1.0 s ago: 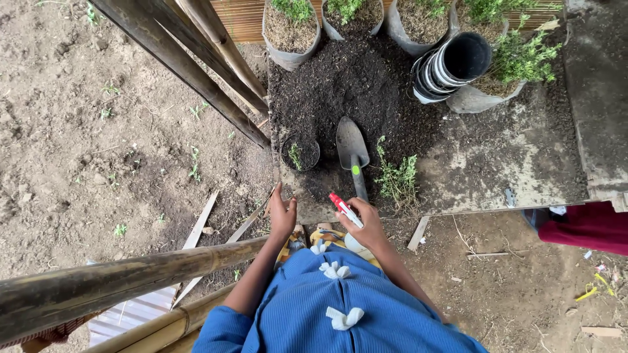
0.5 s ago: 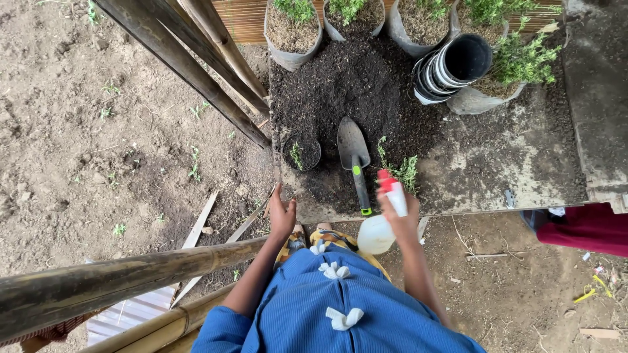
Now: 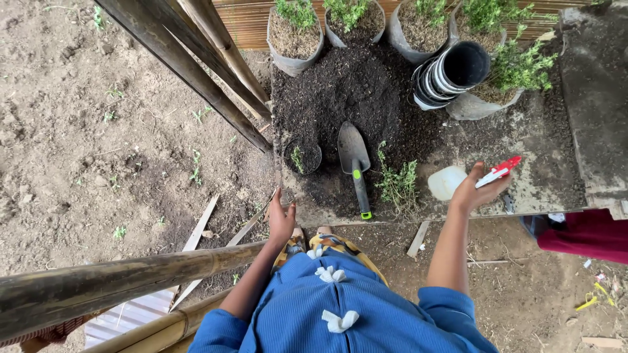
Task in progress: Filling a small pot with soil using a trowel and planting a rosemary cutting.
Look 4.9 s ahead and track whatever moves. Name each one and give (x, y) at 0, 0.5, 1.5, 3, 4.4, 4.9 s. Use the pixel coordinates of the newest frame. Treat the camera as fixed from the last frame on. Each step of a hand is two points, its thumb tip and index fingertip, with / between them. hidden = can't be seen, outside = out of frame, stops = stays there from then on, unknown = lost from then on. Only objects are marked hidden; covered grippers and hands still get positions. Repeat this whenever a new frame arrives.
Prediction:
white spray bottle with red nozzle: (457, 182) (456, 186) (448, 173) stops
small black pot with rosemary cutting: (302, 156) (302, 156) (302, 156) (307, 162) (328, 93) outside
left hand: (294, 206)/(279, 188) (295, 181)/(282, 166) (292, 174)/(292, 170) (288, 168)/(291, 162) (296, 86)/(298, 79) outside
right hand: (479, 165)/(507, 164) (455, 186)/(489, 194) (406, 201)/(433, 206) (323, 155)/(319, 150) (358, 84)/(351, 75) outside

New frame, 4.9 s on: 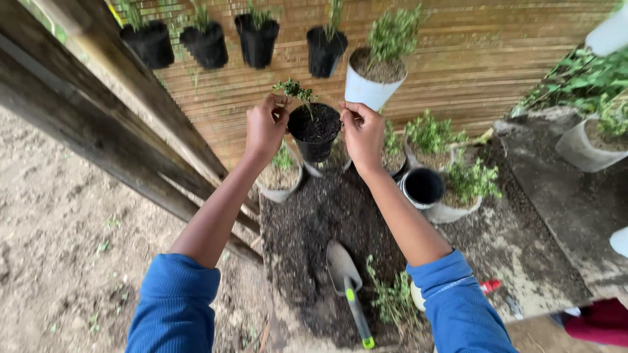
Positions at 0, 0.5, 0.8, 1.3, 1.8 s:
small black pot with rosemary cutting: (314, 131) (314, 59) (310, 46) (301, 56) (309, 61)
left hand: (282, 109)/(286, 103) (283, 26)/(287, 19) (284, 13)/(287, 7) (276, 28)/(281, 28) (287, 39)/(289, 36)
right hand: (346, 111)/(340, 104) (346, 33)/(344, 20) (339, 20)/(338, 9) (340, 47)/(338, 32) (327, 56)/(344, 36)

